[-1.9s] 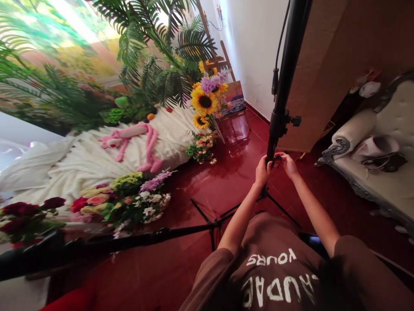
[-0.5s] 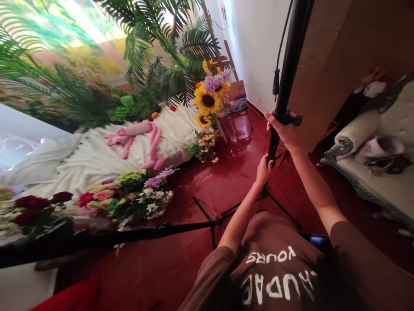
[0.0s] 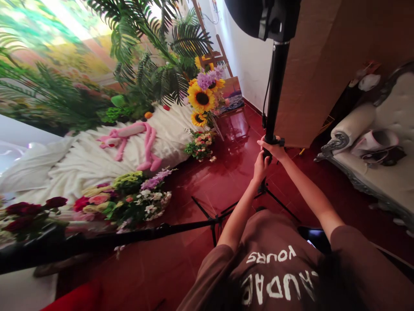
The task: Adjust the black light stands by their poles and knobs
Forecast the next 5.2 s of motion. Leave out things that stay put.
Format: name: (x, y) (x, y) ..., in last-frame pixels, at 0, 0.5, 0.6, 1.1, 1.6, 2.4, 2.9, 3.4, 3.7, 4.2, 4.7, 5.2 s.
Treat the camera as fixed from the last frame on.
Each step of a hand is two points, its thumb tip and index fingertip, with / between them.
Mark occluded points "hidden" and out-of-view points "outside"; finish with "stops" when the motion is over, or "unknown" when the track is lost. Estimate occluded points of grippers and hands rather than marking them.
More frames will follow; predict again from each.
left hand: (268, 157)/(267, 152) (268, 157)/(267, 152) (268, 157)/(267, 151) (268, 157)/(266, 152) (268, 157)/(266, 152) (268, 157)/(267, 152) (269, 158)/(267, 151) (219, 177)/(221, 174) (176, 208)/(178, 203) (126, 262)/(128, 255) (130, 240)/(138, 230) (134, 238)/(141, 229)
right hand: (258, 141)/(262, 146) (263, 151)/(267, 150) (267, 156)/(270, 152) (282, 155)/(277, 154) (278, 152)/(275, 150) (274, 143)/(275, 151) (271, 142)/(273, 150) (244, 175)/(247, 182) (208, 194)/(211, 198) (150, 235)/(154, 231) (154, 222)/(163, 232) (153, 230)/(161, 229)

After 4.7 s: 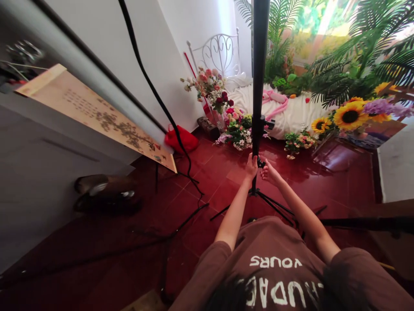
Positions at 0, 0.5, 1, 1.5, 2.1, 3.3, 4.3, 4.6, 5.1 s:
black light stand: (257, 126) (258, 127) (259, 127) (260, 127) (259, 126) (256, 149) stops

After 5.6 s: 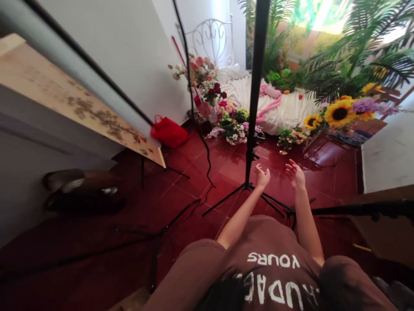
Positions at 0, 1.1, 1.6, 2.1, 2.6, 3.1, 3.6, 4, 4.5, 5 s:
black light stand with lamp head: (371, 209) (399, 210) (391, 210) (395, 209) (391, 208) (391, 209) (392, 207) (394, 210) outside outside
left hand: (267, 169)/(261, 164) (379, 214)/(378, 210) (371, 213)/(370, 208) (373, 213)/(371, 209) (372, 212)/(371, 208) (371, 212)/(368, 207) (369, 211)/(367, 207) (372, 216)/(369, 204) (371, 213)/(369, 208) (372, 213)/(372, 208)
right hand: (293, 166)/(290, 161) (385, 233)/(382, 231) (391, 223)/(370, 217) (387, 217)/(379, 217) (382, 211)/(377, 216) (387, 216)/(384, 215) (384, 221)/(394, 214) (371, 199)/(366, 205) outside/(411, 193) outside/(413, 206)

